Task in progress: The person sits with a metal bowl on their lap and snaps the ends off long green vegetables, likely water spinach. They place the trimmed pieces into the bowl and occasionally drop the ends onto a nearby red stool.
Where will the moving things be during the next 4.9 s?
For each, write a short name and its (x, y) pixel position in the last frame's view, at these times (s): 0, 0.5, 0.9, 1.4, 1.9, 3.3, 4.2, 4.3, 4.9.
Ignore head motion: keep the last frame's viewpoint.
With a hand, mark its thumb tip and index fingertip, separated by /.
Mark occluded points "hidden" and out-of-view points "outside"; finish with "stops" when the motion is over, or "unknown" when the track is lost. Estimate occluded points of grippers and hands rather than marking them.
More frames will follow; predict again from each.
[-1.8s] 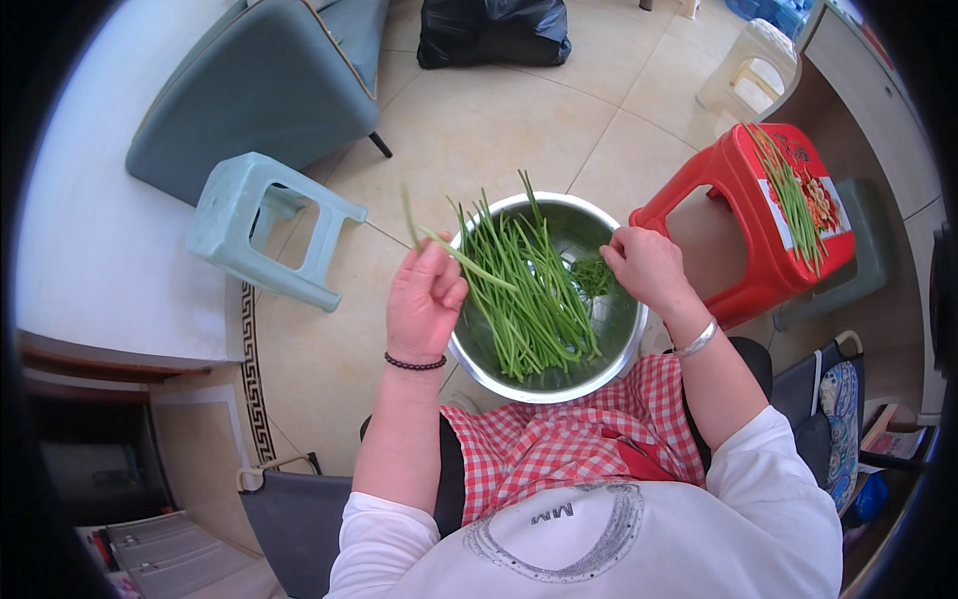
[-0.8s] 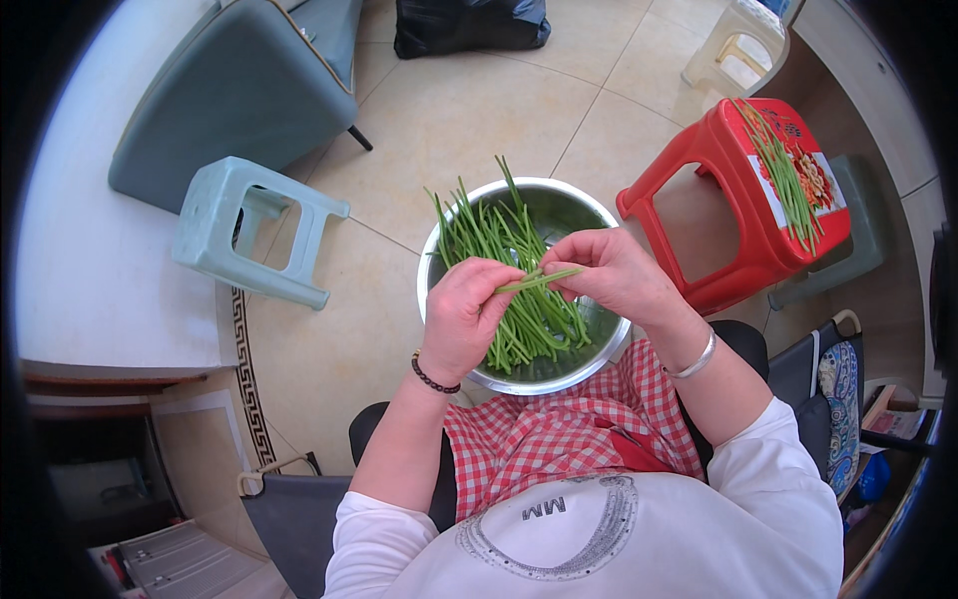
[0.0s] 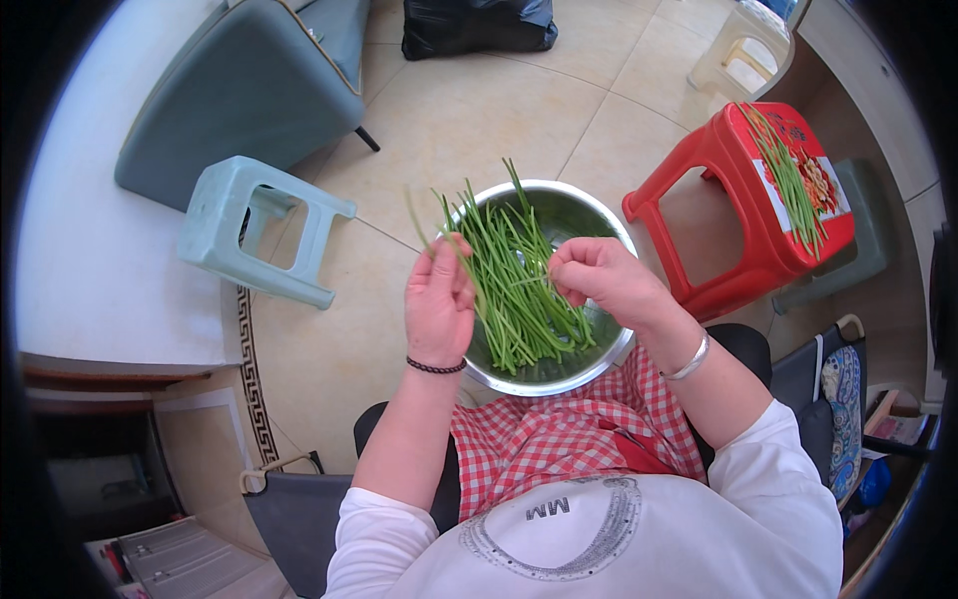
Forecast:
pale green peeled vegetable stalk: (458, 258) (480, 264) (499, 261) (518, 279) (533, 301) (456, 253) (479, 257) stops
left hand: (439, 246)/(454, 238) (464, 251)/(484, 248) (515, 277)/(522, 273) (527, 298)/(528, 287) (528, 320)/(533, 307) (442, 247)/(445, 242) (473, 257)/(481, 253) (464, 255)/(474, 249) (491, 263)/(501, 258)
right hand: (557, 271)/(554, 280) (581, 242)/(581, 233) (540, 265)/(533, 262) (558, 281)/(552, 283) (564, 305)/(560, 305) (580, 247)/(579, 237) (566, 252)/(568, 258) (571, 252)/(582, 256) (577, 237)/(575, 245)

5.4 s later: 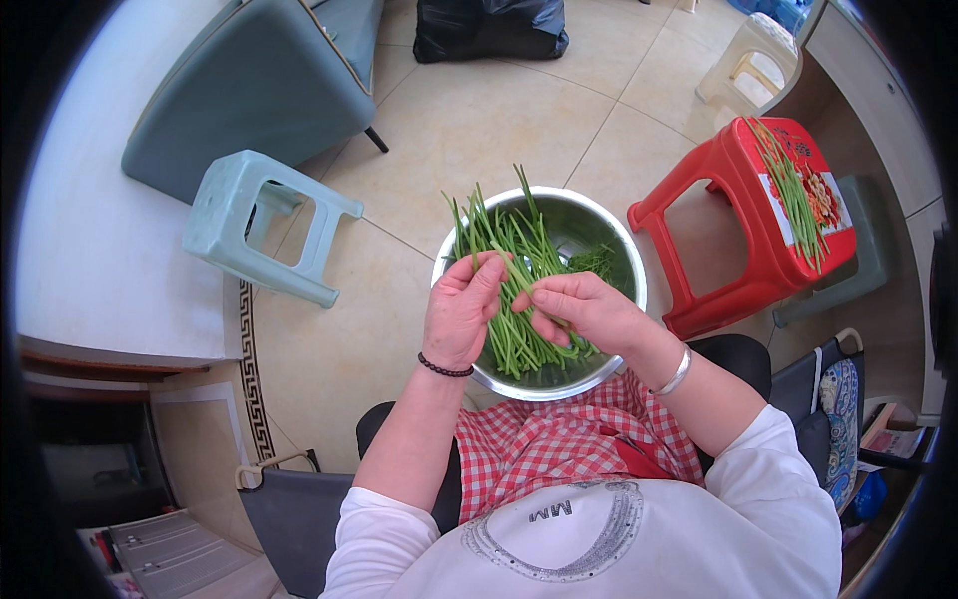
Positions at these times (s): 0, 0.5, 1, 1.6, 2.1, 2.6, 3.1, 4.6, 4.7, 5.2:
pale green peeled vegetable stalk: (500, 262) (510, 268) (533, 283) (537, 284) (539, 292) (537, 290) (515, 254) (496, 266) (496, 267) (514, 265)
left hand: (490, 260)/(502, 254) (510, 273)/(525, 265) (537, 302)/(535, 297) (526, 271)/(548, 278) (541, 284)/(558, 285) (542, 287)/(558, 288) (524, 278)/(528, 259) (497, 262)/(501, 266) (500, 264)/(503, 268) (527, 280)/(530, 272)
right hand: (535, 295)/(519, 311) (544, 282)/(530, 312) (552, 287)/(541, 276) (803, 179)/(794, 190) (811, 167)/(815, 180) (774, 169)/(775, 169) (828, 78)/(818, 86) (552, 296)/(549, 285) (552, 299)/(550, 290) (570, 280)/(573, 271)

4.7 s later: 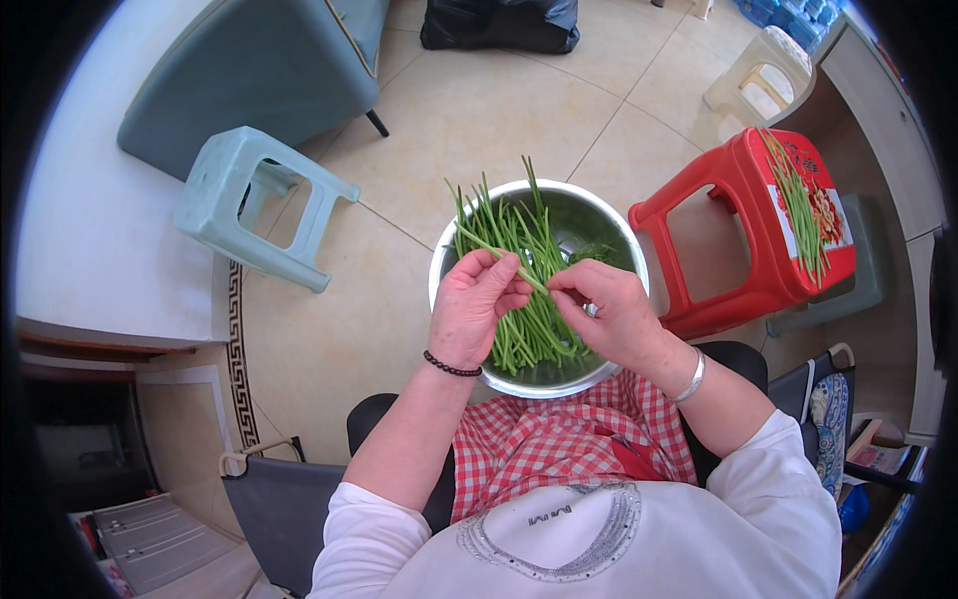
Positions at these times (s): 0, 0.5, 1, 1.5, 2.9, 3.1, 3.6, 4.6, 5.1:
pale green peeled vegetable stalk: (503, 261) (521, 259) (513, 253) (511, 256) (508, 255) (521, 265) (533, 274) (511, 257) (541, 283)
left hand: (507, 257)/(510, 262) (534, 275)/(537, 267) (515, 264)/(530, 250) (506, 257)/(520, 244) (510, 261)/(519, 248) (522, 271)/(534, 253) (533, 286)/(549, 269) (506, 260)/(524, 247) (553, 301)/(561, 290)
right hand: (560, 296)/(559, 287) (579, 278)/(583, 269) (584, 268)/(585, 265) (562, 297)/(564, 289) (565, 299)/(566, 293) (571, 292)/(572, 286) (659, 202)/(662, 194) (562, 302)/(564, 294) (563, 285)/(563, 273)

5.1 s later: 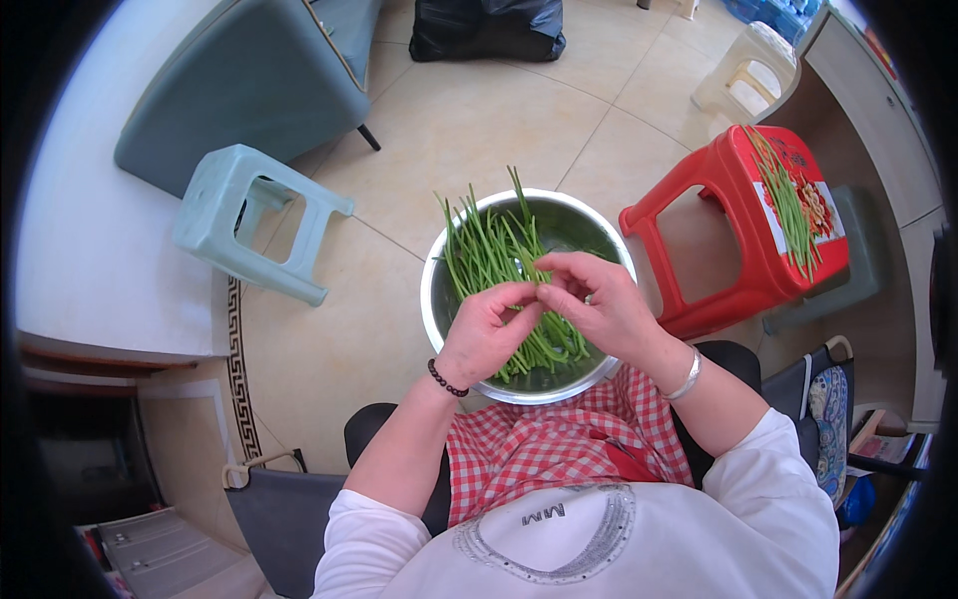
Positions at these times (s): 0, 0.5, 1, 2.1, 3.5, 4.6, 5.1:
pale green peeled vegetable stalk: (527, 291) (532, 284) (538, 290) (518, 267) (507, 278) (537, 295) (537, 291)
left hand: (540, 308)/(548, 297) (520, 290)/(524, 273) (528, 299)/(532, 284) (506, 277)/(515, 268) (487, 264)/(499, 259) (526, 303)/(529, 292) (526, 300)/(526, 287)
right hand: (547, 292)/(547, 280) (541, 300)/(542, 290) (550, 293)/(544, 293) (568, 272)/(559, 265) (579, 277)/(582, 291) (546, 294)/(542, 301) (554, 291)/(552, 298)

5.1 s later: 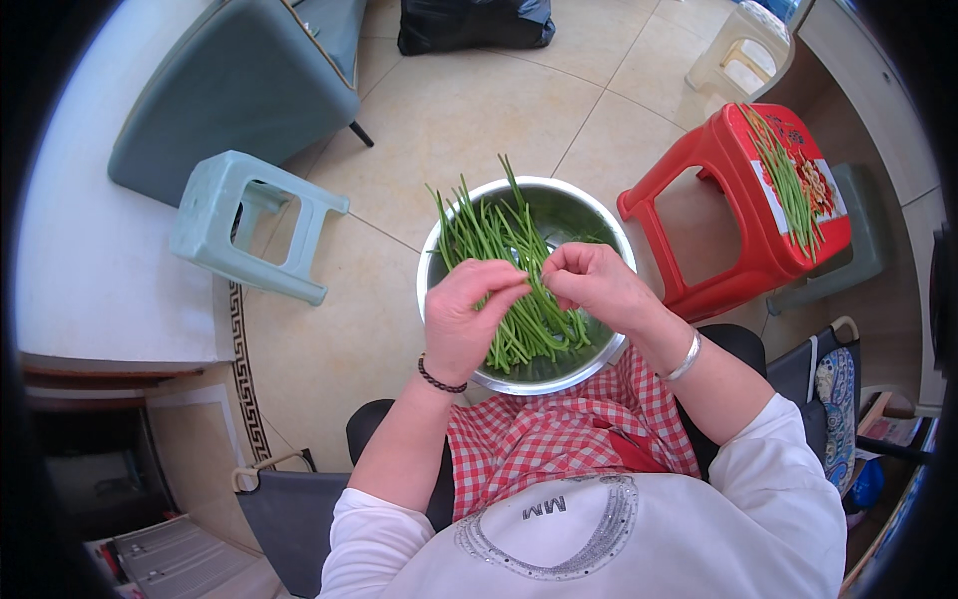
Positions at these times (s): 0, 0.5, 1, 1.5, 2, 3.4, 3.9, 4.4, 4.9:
pale green peeled vegetable stalk: (530, 280) (434, 247) (462, 254) (769, 167) hidden hidden hidden hidden hidden
long green vegetable stalk: hidden hidden hidden hidden hidden hidden hidden (543, 248) (461, 251)
left hand: (520, 290)/(518, 276) (397, 238)/(403, 229) (454, 249)/(461, 237) (534, 281)/(539, 288) (488, 241)/(503, 263) (404, 225)/(412, 219) (419, 230)/(428, 222) (543, 302)/(541, 307) (466, 251)/(475, 250)
right hand: (548, 279)/(547, 286) (568, 274)/(567, 263) (514, 294)/(523, 297) (768, 185)/(769, 201) (792, 197)/(797, 197) (528, 294)/(532, 295) (509, 310)/(518, 308) (542, 251)/(546, 264) (534, 307)/(531, 297)

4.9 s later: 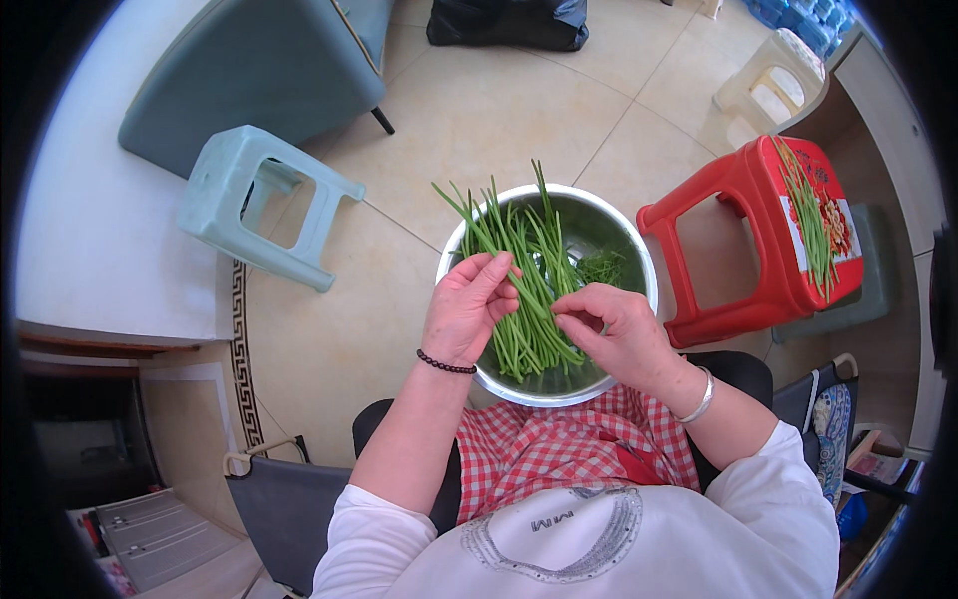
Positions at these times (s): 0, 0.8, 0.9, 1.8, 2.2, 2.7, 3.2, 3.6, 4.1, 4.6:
long green vegetable stalk: (494, 258) (498, 249) (513, 257) (451, 237) (471, 239) (484, 247) (482, 248) (505, 258) (528, 260) (505, 251)
left hand: (499, 258)/(507, 257) (519, 267)/(518, 266) (524, 271)/(525, 270) (452, 239)/(463, 232) (473, 249)/(485, 239) (493, 256)/(502, 250) (495, 256)/(505, 252) (506, 265)/(522, 258) (528, 283)/(545, 276) (506, 271)/(525, 259)
right hand: (564, 322)/(561, 311) (567, 335)/(568, 330) (565, 342)/(566, 337) (710, 188)/(695, 194) (627, 256)/(630, 256) (563, 311)/(561, 300) (567, 305)/(566, 297) (572, 306)/(573, 301) (634, 235)/(635, 226) (665, 219)/(661, 222)

